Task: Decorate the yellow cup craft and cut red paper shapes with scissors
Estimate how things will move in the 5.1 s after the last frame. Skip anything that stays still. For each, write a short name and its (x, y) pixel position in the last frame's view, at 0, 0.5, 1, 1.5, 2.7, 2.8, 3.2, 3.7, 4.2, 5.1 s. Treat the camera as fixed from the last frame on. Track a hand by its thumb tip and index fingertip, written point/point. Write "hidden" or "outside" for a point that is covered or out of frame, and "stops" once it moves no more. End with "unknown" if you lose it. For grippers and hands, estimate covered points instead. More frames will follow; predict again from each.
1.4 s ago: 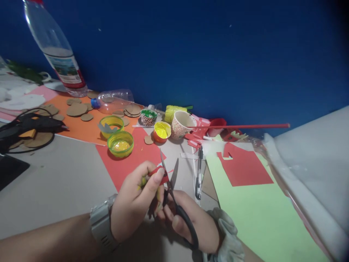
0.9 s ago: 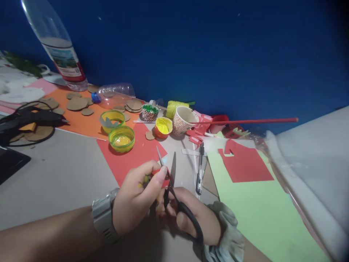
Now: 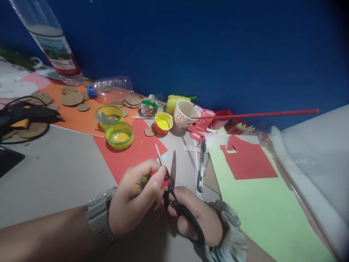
left hand: (164, 168)/(160, 190) (164, 169)/(160, 190) (163, 168)/(160, 190) (163, 168)/(160, 190) (162, 168)/(160, 191) (162, 168)/(160, 192) (162, 168)/(158, 193) (162, 168)/(159, 194) (160, 167)/(158, 193) (158, 164)/(155, 189)
right hand: (178, 225)/(168, 217) (178, 226)/(168, 221) (176, 229)/(168, 220) (176, 227)/(166, 219) (175, 233)/(165, 219) (175, 232)/(166, 219) (176, 229)/(167, 217) (175, 231)/(168, 218) stops

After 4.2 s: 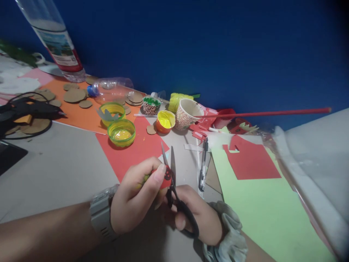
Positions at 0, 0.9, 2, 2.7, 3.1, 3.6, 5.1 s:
small red paper piece with black markings: (166, 178) (162, 178) (163, 177) (162, 177) (160, 171) (157, 166) (157, 165)
left hand: (163, 165)/(160, 191) (161, 162)/(157, 187) (160, 162)/(158, 185) (160, 159)/(155, 184) (168, 176)/(163, 184) (163, 163)/(161, 191) (151, 157)/(153, 197)
right hand: (176, 227)/(167, 217) (175, 229)/(168, 215) (173, 229)/(161, 216) (172, 227)/(170, 215) (175, 221)/(170, 215) (172, 221)/(171, 213) (168, 222)/(171, 213)

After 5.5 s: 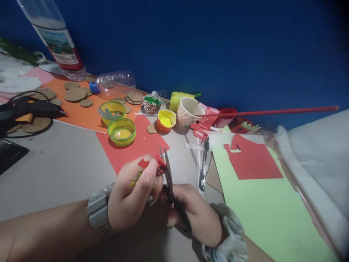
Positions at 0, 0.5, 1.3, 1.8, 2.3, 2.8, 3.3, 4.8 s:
small red paper piece with black markings: (158, 165) (155, 161) (155, 164) (157, 163) (157, 159) (159, 153) (158, 153) (160, 159)
left hand: (154, 158)/(150, 198) (159, 160)/(156, 196) (156, 162)/(154, 203) (155, 158)/(154, 200) (155, 152)/(153, 179) (161, 158)/(160, 180) (159, 155)/(158, 180) (160, 160)/(162, 180)
right hand: (169, 222)/(169, 213) (169, 221)/(170, 212) (170, 224)/(171, 213) (168, 225)/(168, 216) (167, 223)/(170, 215) (169, 212)/(168, 213) (168, 214)/(167, 214) (171, 215)/(167, 214)

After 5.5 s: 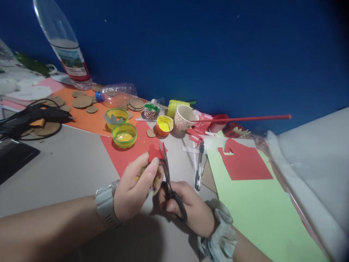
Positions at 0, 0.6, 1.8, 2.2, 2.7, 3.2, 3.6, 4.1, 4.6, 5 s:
small red paper piece with black markings: (157, 154) (157, 154) (159, 154) (160, 155) (160, 156) (161, 163) (161, 164) (164, 161) stops

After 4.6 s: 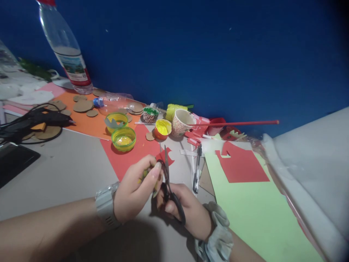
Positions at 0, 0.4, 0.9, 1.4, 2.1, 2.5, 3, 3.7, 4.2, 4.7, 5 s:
small red paper piece with black markings: (161, 163) (161, 163) (161, 163) (161, 164) (160, 163) (160, 163) (160, 163) (167, 155) (160, 162) stops
left hand: (159, 163)/(156, 179) (158, 163)/(155, 180) (158, 163)/(156, 179) (158, 164)/(158, 179) (157, 165)/(155, 180) (157, 165)/(156, 181) (156, 165)/(156, 179) (164, 158)/(159, 176) (158, 164)/(155, 171) stops

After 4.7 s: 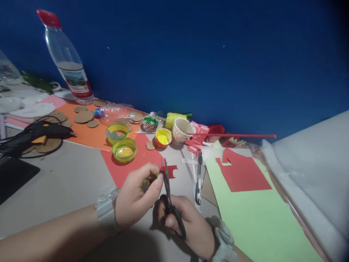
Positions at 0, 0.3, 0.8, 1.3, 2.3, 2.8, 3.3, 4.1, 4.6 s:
right hand: (166, 221)/(164, 224) (165, 222)/(165, 226) (164, 223)/(166, 225) (161, 220)/(165, 223) (161, 218)/(162, 221) stops

